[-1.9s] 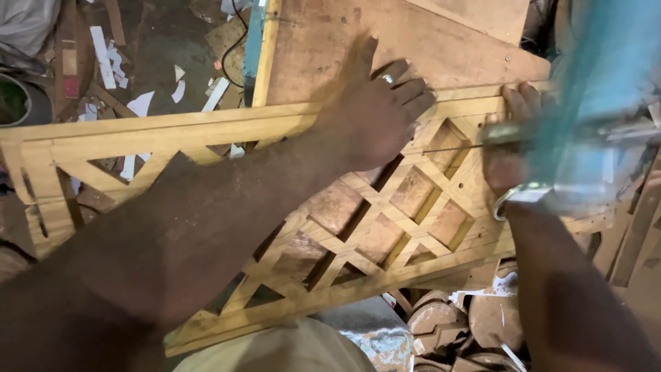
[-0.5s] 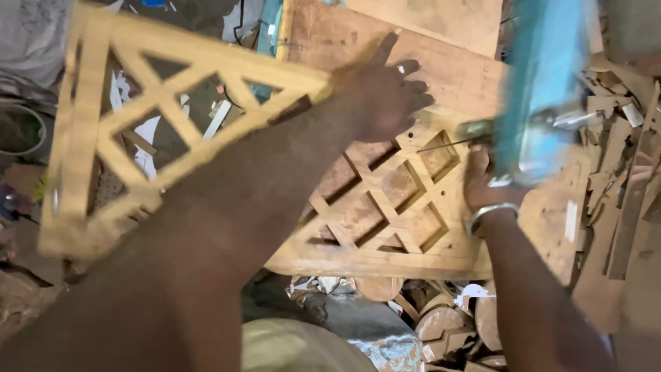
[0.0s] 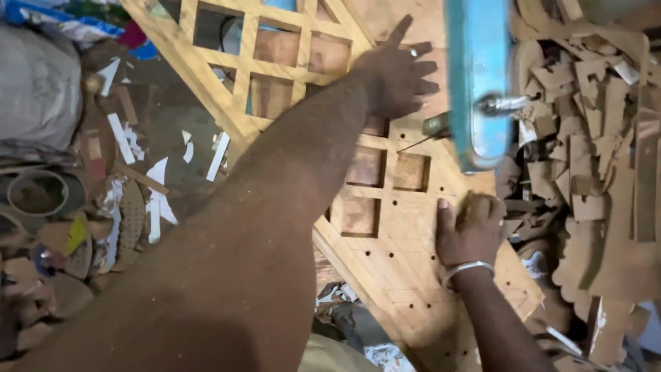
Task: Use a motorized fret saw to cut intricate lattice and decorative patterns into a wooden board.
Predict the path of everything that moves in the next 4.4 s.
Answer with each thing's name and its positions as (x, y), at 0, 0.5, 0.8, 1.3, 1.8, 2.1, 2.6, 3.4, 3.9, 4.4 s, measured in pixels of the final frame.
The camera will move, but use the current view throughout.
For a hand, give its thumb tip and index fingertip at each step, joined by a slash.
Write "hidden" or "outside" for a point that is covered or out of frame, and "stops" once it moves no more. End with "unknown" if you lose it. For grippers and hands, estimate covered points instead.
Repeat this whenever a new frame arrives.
wooden board with lattice cutouts: (387, 194) (375, 187) (371, 189) (358, 191) (353, 190) (353, 190) stops
left hand: (419, 108)/(437, 86) (390, 118)/(394, 71) (388, 121)/(393, 76) (382, 128)/(392, 88) (378, 128)/(389, 88) (377, 126)/(388, 88) (377, 123)/(388, 86) stops
right hand: (445, 203)/(473, 197) (429, 211)/(462, 204) (427, 208)/(453, 205) (401, 213)/(431, 185) (394, 212)/(424, 185) (393, 210)/(423, 184) (395, 210)/(424, 183) (398, 209)/(425, 182) stops

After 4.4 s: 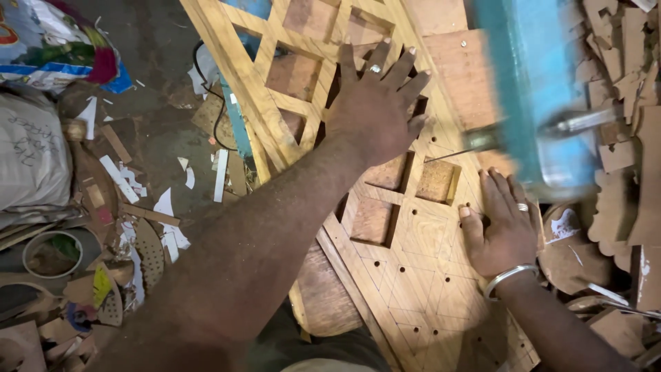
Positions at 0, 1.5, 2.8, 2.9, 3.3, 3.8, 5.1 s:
left hand: (423, 119)/(422, 68) (422, 119)/(423, 70) (423, 125)/(417, 73) (423, 124)/(417, 72) (423, 125)/(419, 73) (424, 125)/(419, 74) (420, 136)/(414, 84)

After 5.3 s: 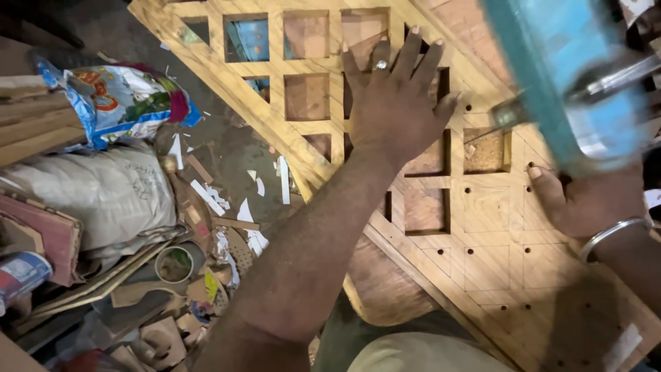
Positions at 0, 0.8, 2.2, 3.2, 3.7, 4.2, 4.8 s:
right hand: (536, 172)/(553, 128) (536, 171)/(556, 126) (534, 167)/(552, 117) (539, 175)/(553, 131) (534, 166)/(545, 144) (534, 167)/(547, 119) (532, 173)/(533, 155)

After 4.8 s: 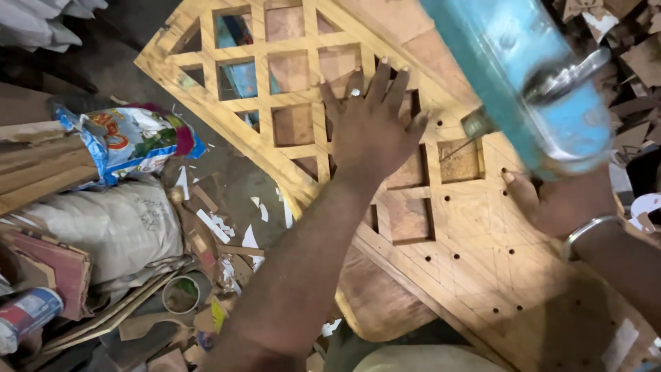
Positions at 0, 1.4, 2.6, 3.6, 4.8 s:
wooden board with lattice cutouts: (436, 191) (443, 188) (458, 194) (457, 190) (471, 182)
left hand: (421, 114)/(401, 68) (430, 114)/(411, 69) (397, 170)/(375, 131) (265, 165)/(270, 154) (361, 169)/(327, 126)
right hand: (514, 179)/(516, 162) (521, 178)/(530, 139) (522, 140)/(524, 124) (539, 128)/(535, 104) (537, 139)/(539, 123)

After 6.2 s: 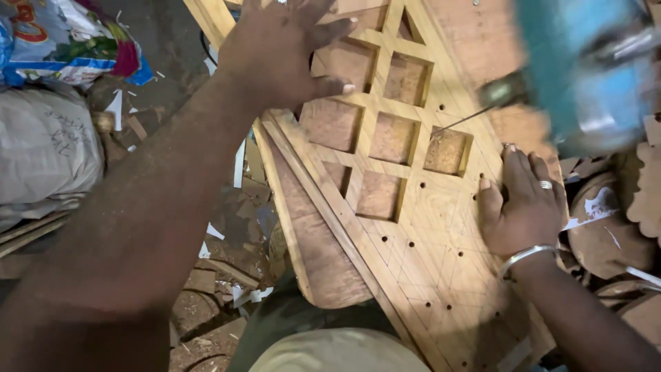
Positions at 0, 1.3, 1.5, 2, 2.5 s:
wooden board with lattice cutouts: (414, 174) (422, 164) (423, 166) (434, 141) (421, 118)
left hand: (346, 93)/(345, 22) (329, 74)/(308, 19) (376, 160)/(349, 108) (402, 132)/(376, 70) (406, 97)/outside
right hand: (489, 186)/(512, 147) (503, 169)/(519, 150) (501, 175)/(524, 142) (496, 184)/(545, 149) (430, 241)/(485, 202)

